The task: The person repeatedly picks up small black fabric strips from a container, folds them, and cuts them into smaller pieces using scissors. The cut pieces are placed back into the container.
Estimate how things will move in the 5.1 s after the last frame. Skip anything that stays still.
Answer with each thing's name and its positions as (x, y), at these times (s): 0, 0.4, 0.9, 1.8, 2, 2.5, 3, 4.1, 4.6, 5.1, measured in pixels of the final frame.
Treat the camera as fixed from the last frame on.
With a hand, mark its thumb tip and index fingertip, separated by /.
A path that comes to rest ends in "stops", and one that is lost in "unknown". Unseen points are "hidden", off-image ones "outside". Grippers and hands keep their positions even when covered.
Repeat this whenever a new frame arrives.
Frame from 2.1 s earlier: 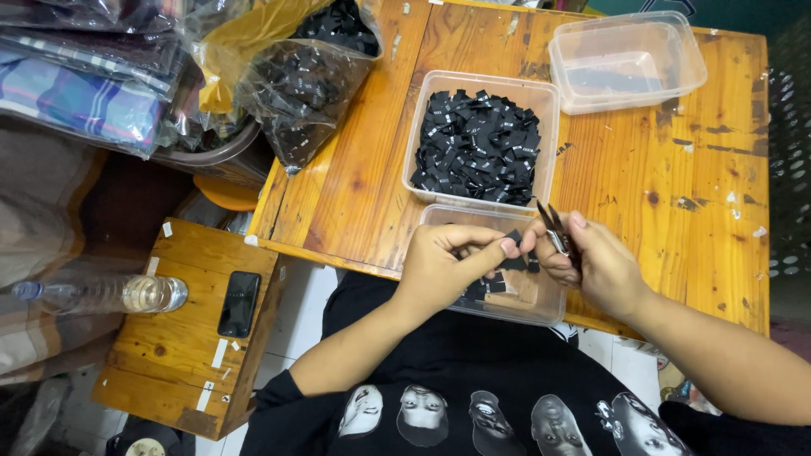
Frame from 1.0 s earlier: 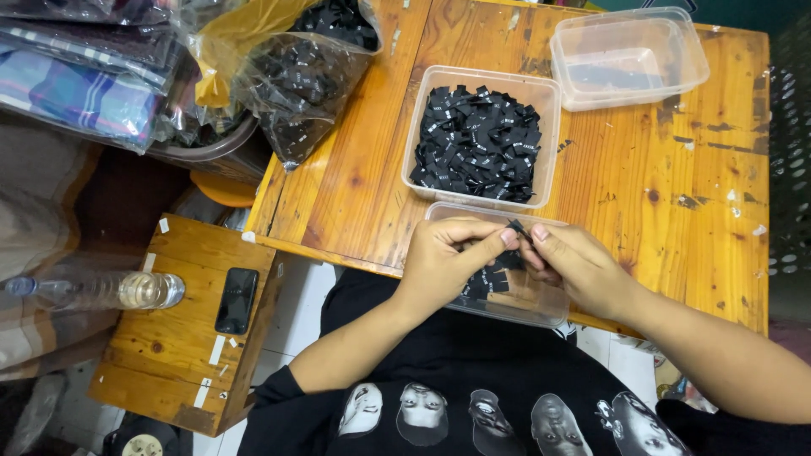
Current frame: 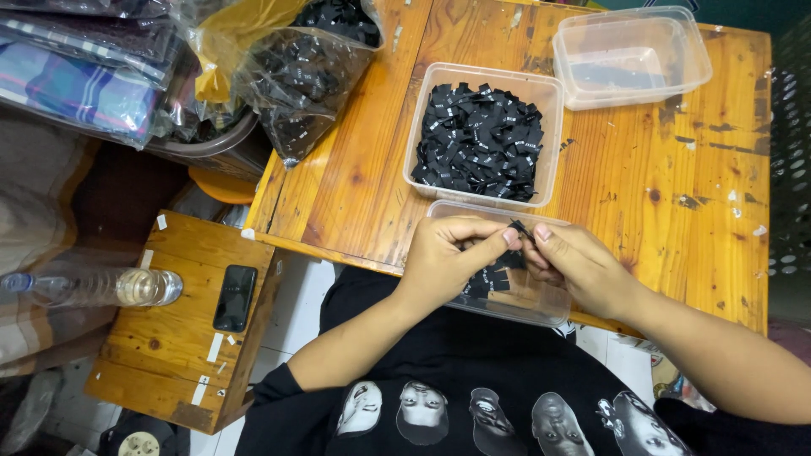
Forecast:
black thread snips: (528, 237) (528, 237) (528, 237) (528, 239) (528, 239) (527, 239) (528, 238) (528, 235) (530, 233) (567, 226)
right hand: (537, 222)/(543, 272) (536, 222)/(543, 272) (534, 223)/(545, 272) (534, 224)/(547, 273) (534, 223)/(548, 271) (533, 224)/(549, 273) (535, 223)/(550, 268) (537, 217)/(547, 268) (539, 218)/(543, 266) (521, 243)/(522, 225)

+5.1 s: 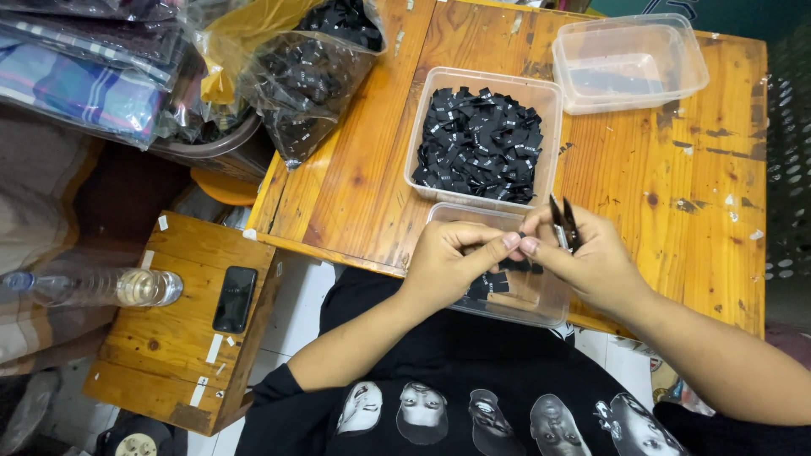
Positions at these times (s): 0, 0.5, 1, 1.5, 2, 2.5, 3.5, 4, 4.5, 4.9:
left hand: (519, 239)/(525, 239) (513, 246)/(513, 231) (508, 235)/(511, 224) (510, 234)/(514, 225) (507, 239)/(510, 230) (506, 236)/(510, 229) (509, 231)/(510, 221) (509, 236)/(510, 227) (502, 224)/(507, 216) (519, 246)/(518, 233)
right hand: (519, 244)/(520, 227) (530, 234)/(529, 229) (536, 229)/(529, 226) (540, 227)/(528, 222) (534, 233)/(530, 226) (535, 233)/(530, 228) (532, 234)/(528, 225) (532, 235)/(529, 226) (537, 229)/(532, 227) (527, 241)/(526, 234)

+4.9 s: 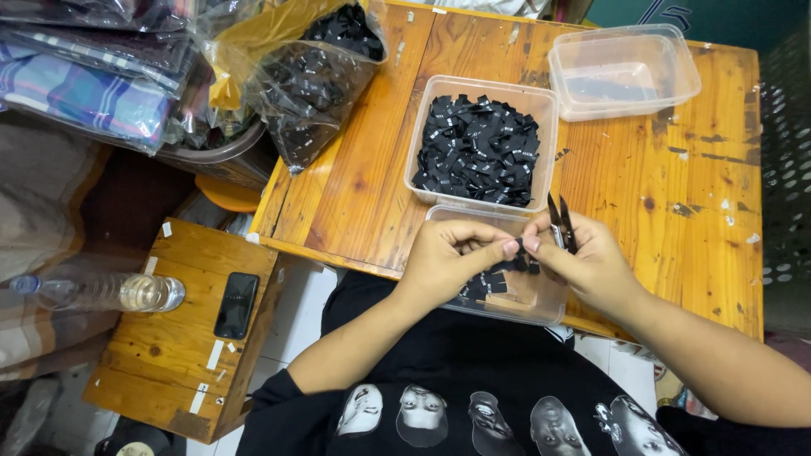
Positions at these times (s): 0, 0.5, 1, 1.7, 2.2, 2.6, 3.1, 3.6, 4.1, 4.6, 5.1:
black thread snips: (563, 225) (534, 240) (529, 241) (525, 237) (525, 237) (524, 237) (524, 236) (553, 229) (563, 224) (567, 218) (559, 223)
left hand: (517, 246)/(516, 234) (507, 233)/(510, 223) (504, 226)/(503, 217) (506, 227)/(505, 215) (506, 226)/(505, 217) (508, 227)/(509, 216) (510, 227)/(510, 216) (507, 223)/(511, 218) (517, 237)/(519, 232) (496, 216)/(507, 224) (508, 232)/(506, 224)
right hand: (524, 242)/(524, 235) (544, 225)/(513, 259) (535, 222)/(515, 266) (532, 219)/(525, 267) (531, 219)/(531, 266) (532, 219)/(534, 266) (531, 219)/(534, 264) (562, 207)/(531, 247) (526, 230)/(522, 227) (541, 220)/(531, 225) (530, 231)/(523, 230)

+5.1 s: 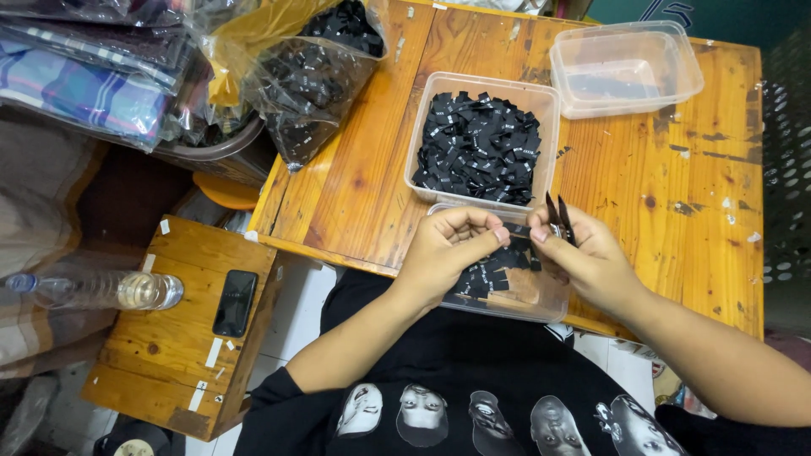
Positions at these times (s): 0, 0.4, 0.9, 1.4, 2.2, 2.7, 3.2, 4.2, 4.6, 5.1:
black thread snips: (560, 222) (557, 228) (563, 224) (558, 233) (563, 227) (566, 222) (528, 244) stops
left hand: (509, 231)/(507, 223) (511, 243)/(510, 235) (521, 243)/(519, 226) (519, 258)/(518, 248) (514, 248)/(516, 237) (514, 243)/(517, 234) (510, 235)/(510, 228) (510, 238)/(513, 233) stops
right hand: (531, 230)/(524, 229) (520, 245)/(518, 232) (525, 241)/(522, 231) (525, 241)/(519, 227) (525, 235)/(519, 230) (532, 229)/(526, 224) (535, 224)/(519, 273) (532, 224)/(537, 274) stops

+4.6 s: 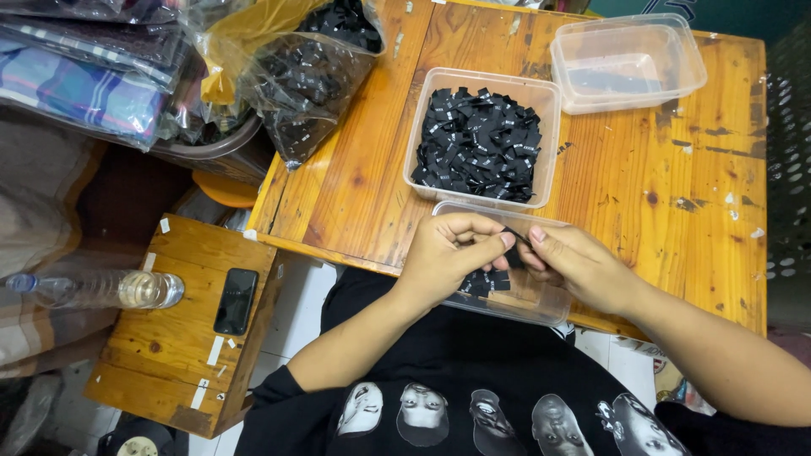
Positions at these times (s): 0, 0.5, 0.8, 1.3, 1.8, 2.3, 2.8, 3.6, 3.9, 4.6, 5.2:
black thread snips: (523, 241) (523, 241) (524, 241) (545, 236) (562, 240) (590, 226) (590, 220) (580, 203) (593, 200) (591, 228) (599, 221)
small black fabric strip: hidden hidden hidden hidden hidden hidden hidden (462, 131) (475, 161) (534, 242) (537, 239)
left hand: (512, 239)/(515, 231) (511, 240)/(514, 234) (511, 240)/(515, 233) (495, 245)/(521, 230) (441, 167)/(449, 156) (436, 164)/(430, 154) (446, 141)/(438, 147) (464, 140)/(463, 149) (480, 165)/(478, 170) (526, 248)/(527, 250) (526, 248)/(526, 253)
right hand: (534, 221)/(540, 273) (531, 221)/(541, 272) (531, 222)/(542, 273) (549, 211)/(542, 256) (571, 218)/(556, 262) (599, 206)/(574, 247) (599, 201)/(572, 237) (591, 195)/(556, 222) (601, 203)/(550, 207) (540, 230)/(533, 227) (550, 226)/(549, 220)

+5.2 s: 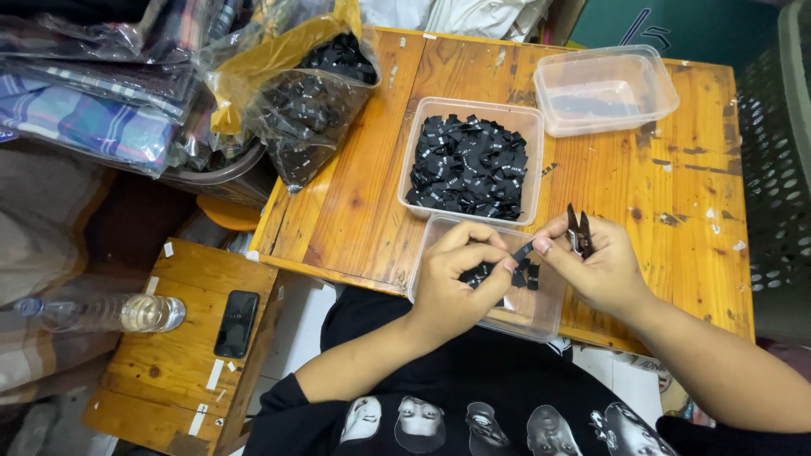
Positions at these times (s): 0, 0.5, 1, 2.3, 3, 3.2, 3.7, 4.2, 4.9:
black thread snips: (579, 234) (575, 236) (576, 228) (605, 236) (540, 268) (539, 266) (533, 265) stops
left hand: (511, 260)/(511, 265) (522, 259)/(519, 255) (515, 258)/(514, 257) (505, 251)/(507, 243) (514, 257)/(513, 249) stops
right hand: (535, 240)/(533, 235) (526, 241)/(526, 237) (540, 233)/(534, 230) (576, 251)/(566, 259) (542, 247)/(534, 292) (539, 246)/(537, 290) (535, 244)/(541, 288) stops

